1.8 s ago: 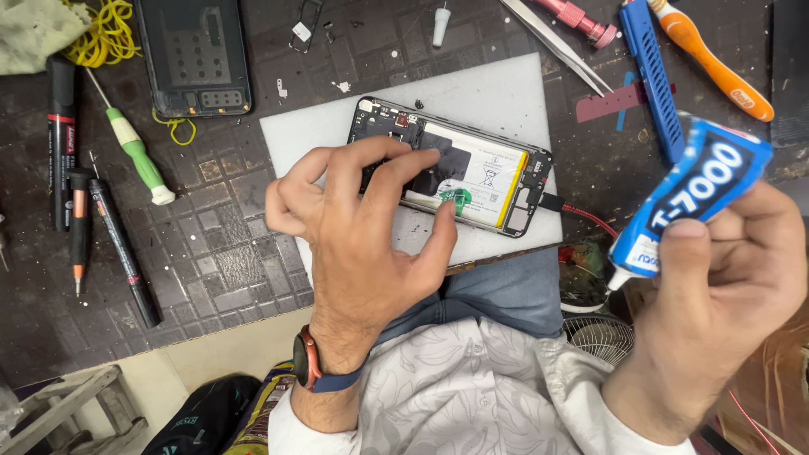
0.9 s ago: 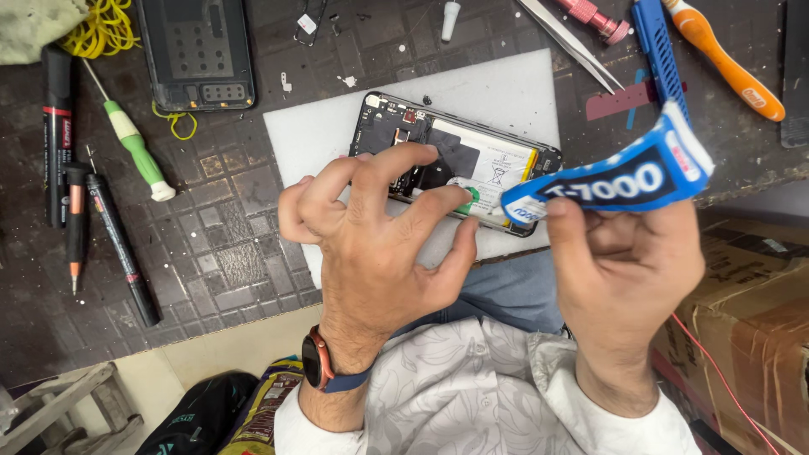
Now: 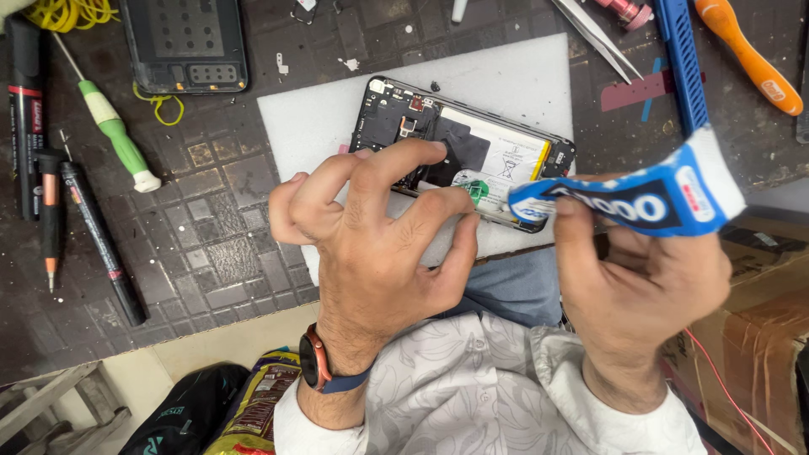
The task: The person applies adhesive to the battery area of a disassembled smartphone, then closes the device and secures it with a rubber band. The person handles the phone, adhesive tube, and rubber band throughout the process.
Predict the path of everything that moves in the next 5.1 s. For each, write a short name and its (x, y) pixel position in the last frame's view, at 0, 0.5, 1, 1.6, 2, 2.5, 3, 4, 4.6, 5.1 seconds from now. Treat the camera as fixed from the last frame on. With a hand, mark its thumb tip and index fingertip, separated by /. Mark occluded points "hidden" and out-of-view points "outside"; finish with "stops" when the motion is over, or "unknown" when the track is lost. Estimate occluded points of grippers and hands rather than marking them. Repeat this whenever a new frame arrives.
black smartphone: (463, 153) (467, 153) (456, 149) (466, 155) (467, 163) (465, 160) (477, 161) (470, 138) (584, 123) (513, 192)
blue T-7000 adhesive tube: (628, 200) (620, 170) (538, 155) (539, 287) (508, 307) (543, 304) (632, 210) outside stops
red charging cable: (703, 351) (703, 351) (703, 351) (703, 351) (703, 351) (703, 351) (703, 351) hidden (614, 307) (560, 346)
left hand: (466, 214)/(459, 218) (438, 217)/(435, 216) (430, 207)/(429, 199) (463, 192)/(416, 181) (464, 196)/(414, 184) (465, 191)/(413, 183) (438, 187)/(398, 180) (358, 188)/(341, 172) (332, 208)/(330, 173) (437, 244)/(362, 143)
right hand: (569, 200)/(604, 183) (562, 176)/(600, 167) (500, 164)/(537, 160) (571, 301)/(562, 233) (531, 324)/(512, 209) (578, 318)/(565, 197) unknown

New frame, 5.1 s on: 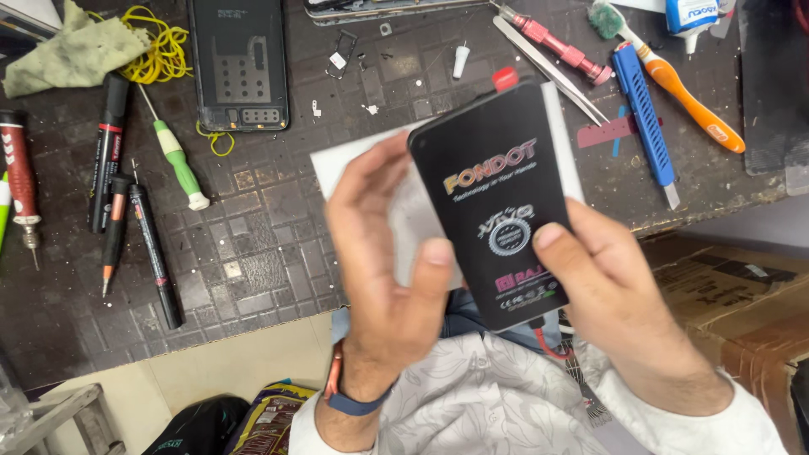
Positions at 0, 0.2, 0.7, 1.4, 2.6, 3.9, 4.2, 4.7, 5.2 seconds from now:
black smartphone: (497, 209) (467, 219) (494, 205) (483, 222) (448, 207) (467, 211) (479, 279) (445, 276) (426, 248)
red charging cable: (549, 351) (536, 356) (548, 354) (548, 359) (535, 358) (549, 378) (532, 393) (524, 375) (517, 357)
left hand: (440, 231)/(383, 161) (479, 231)/(463, 162) (323, 190)/(395, 136) (494, 257)/(540, 165) (445, 210)/(478, 130) (487, 259)/(540, 201) (499, 327)/(559, 261) (462, 315)/(519, 250) (436, 281)/(495, 225)
right hand: (541, 228)/(503, 209) (513, 238)/(477, 217) (534, 226)/(497, 208) (528, 245)/(491, 225) (520, 257)/(496, 252) (538, 125)/(528, 126) (251, 39)/(252, 28) outside outside

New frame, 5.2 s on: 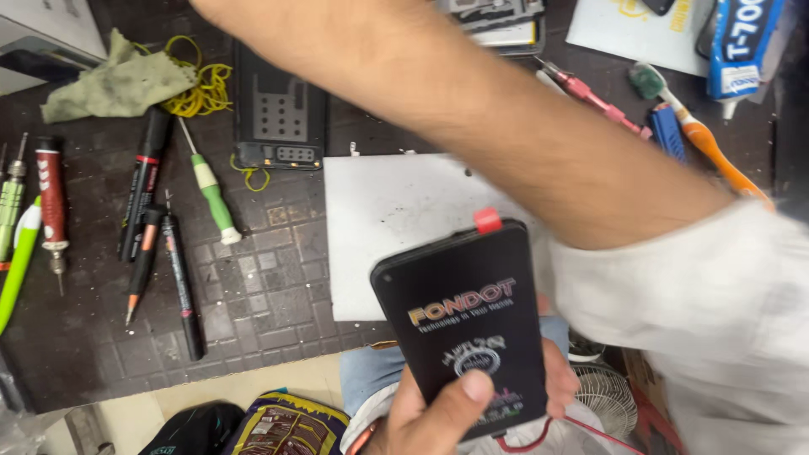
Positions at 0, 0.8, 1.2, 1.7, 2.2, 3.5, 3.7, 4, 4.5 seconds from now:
black smartphone: (465, 331) (535, 331) (547, 340) (583, 330) (567, 320) (508, 284) (516, 291) (489, 267) (492, 272)
yellow rubber band: hidden hidden (653, 271) (506, 294) (528, 391) (516, 328) (525, 331) (500, 304) (500, 307)
red charging cable: (544, 436) outside outside (603, 451) outside (573, 431) (584, 440) (573, 434) (568, 442)
left hand: (480, 375)/(529, 304) (549, 370)/(605, 365) (558, 381)/(606, 364) (576, 379)/(598, 347) (573, 419)/(601, 354) (439, 294)/(538, 264) (449, 293)/(556, 268) (427, 266)/(543, 247) (425, 251)/(555, 261)
right hand: (223, 15)/(260, 21) (576, 308)/(532, 325) (715, 250)/(671, 242) (660, 420)/(573, 320) outside/(559, 394) (579, 327)/(582, 312) (608, 314)/(617, 311) (650, 162)/(645, 166) (594, 157)/(607, 163)

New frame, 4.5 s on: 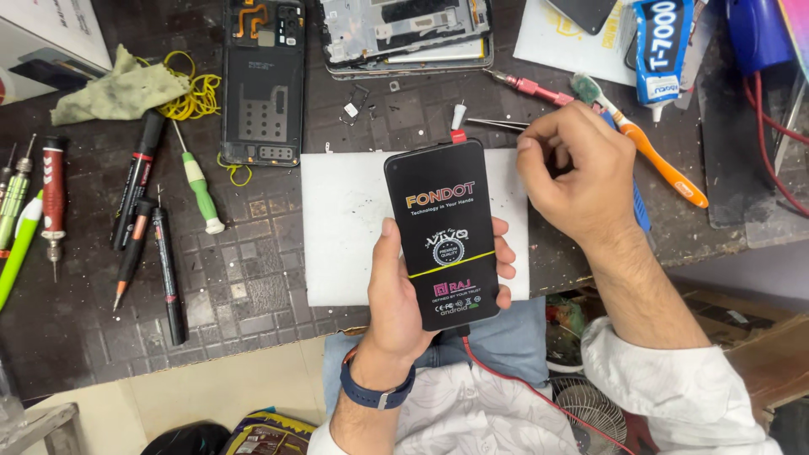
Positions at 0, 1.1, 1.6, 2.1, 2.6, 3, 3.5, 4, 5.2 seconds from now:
right hand: (528, 139)/(538, 142) (546, 135)/(548, 143) (546, 134)/(551, 142) (550, 129)/(554, 141) (547, 129)/(552, 141) (547, 133)/(549, 139) (542, 136)/(544, 143) stops

